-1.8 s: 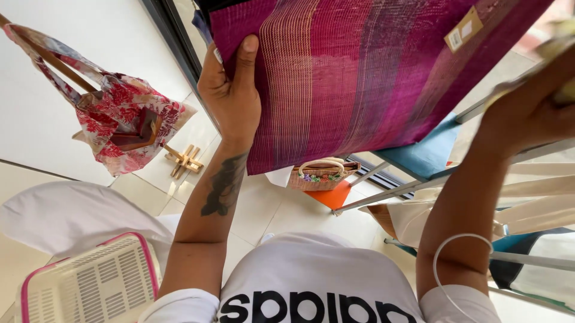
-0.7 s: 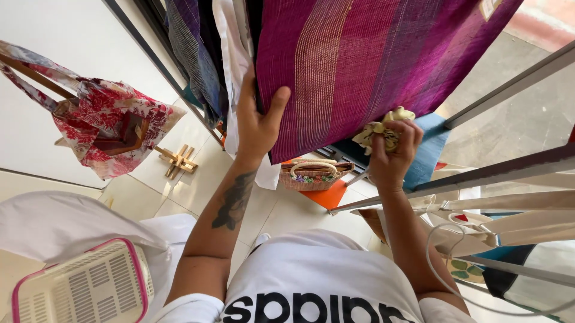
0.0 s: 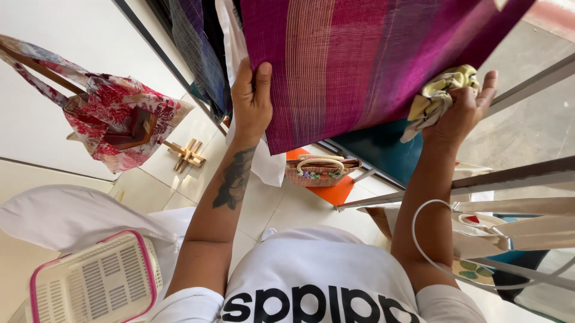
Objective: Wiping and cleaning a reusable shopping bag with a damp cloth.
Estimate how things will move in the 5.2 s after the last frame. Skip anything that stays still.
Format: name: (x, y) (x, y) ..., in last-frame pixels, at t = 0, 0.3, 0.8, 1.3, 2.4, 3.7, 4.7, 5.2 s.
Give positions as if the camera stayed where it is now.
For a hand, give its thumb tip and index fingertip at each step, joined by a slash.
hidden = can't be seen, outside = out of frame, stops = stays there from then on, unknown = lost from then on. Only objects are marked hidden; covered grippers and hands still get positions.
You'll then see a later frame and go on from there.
magenta striped woven bag: (368, 58) (383, 56) (412, 58) (417, 61) (454, 103) stops
yellow and white patterned cloth: (438, 97) (444, 105) (466, 109) (465, 110) (374, 148) (393, 185) (377, 170) (354, 153)
left hand: (267, 68)/(274, 67) (285, 63)/(279, 45) (318, 137)/(297, 106) (305, 100)/(305, 87) (383, 161)/(389, 122) (376, 185)/(385, 148) (380, 176)/(373, 146) (301, 137)/(316, 124)
right hand: (458, 91)/(492, 68) (471, 98)/(489, 84) (497, 104)/(519, 95) (490, 111)/(523, 95) (384, 158)/(379, 142) (422, 141)/(419, 142) (384, 170)/(384, 146) (402, 164)/(406, 149)

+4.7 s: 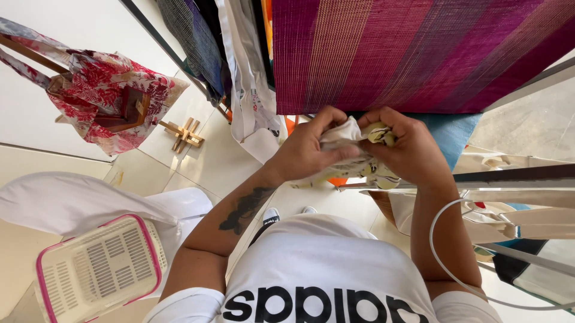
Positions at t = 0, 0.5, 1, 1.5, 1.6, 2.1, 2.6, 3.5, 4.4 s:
yellow and white patterned cloth: (355, 151) (332, 136) (361, 144) (364, 130) (366, 129) (331, 131) (311, 145) (330, 112) (303, 118)
left hand: (356, 156)/(348, 126) (277, 125)/(289, 110) (263, 134)/(278, 114) (276, 140)/(284, 123) (275, 145)/(285, 129) (374, 129)/(395, 120) (322, 116)/(339, 110) (182, 78)/(234, 82) (205, 92)/(196, 81)
right hand: (363, 150)/(361, 126) (382, 142)/(385, 127) (453, 113)/(461, 105) (470, 95)/(470, 91) (465, 75)/(471, 75) (382, 96)/(388, 76) (364, 122)/(342, 144) (446, 83)/(429, 79) (392, 108)/(408, 83)

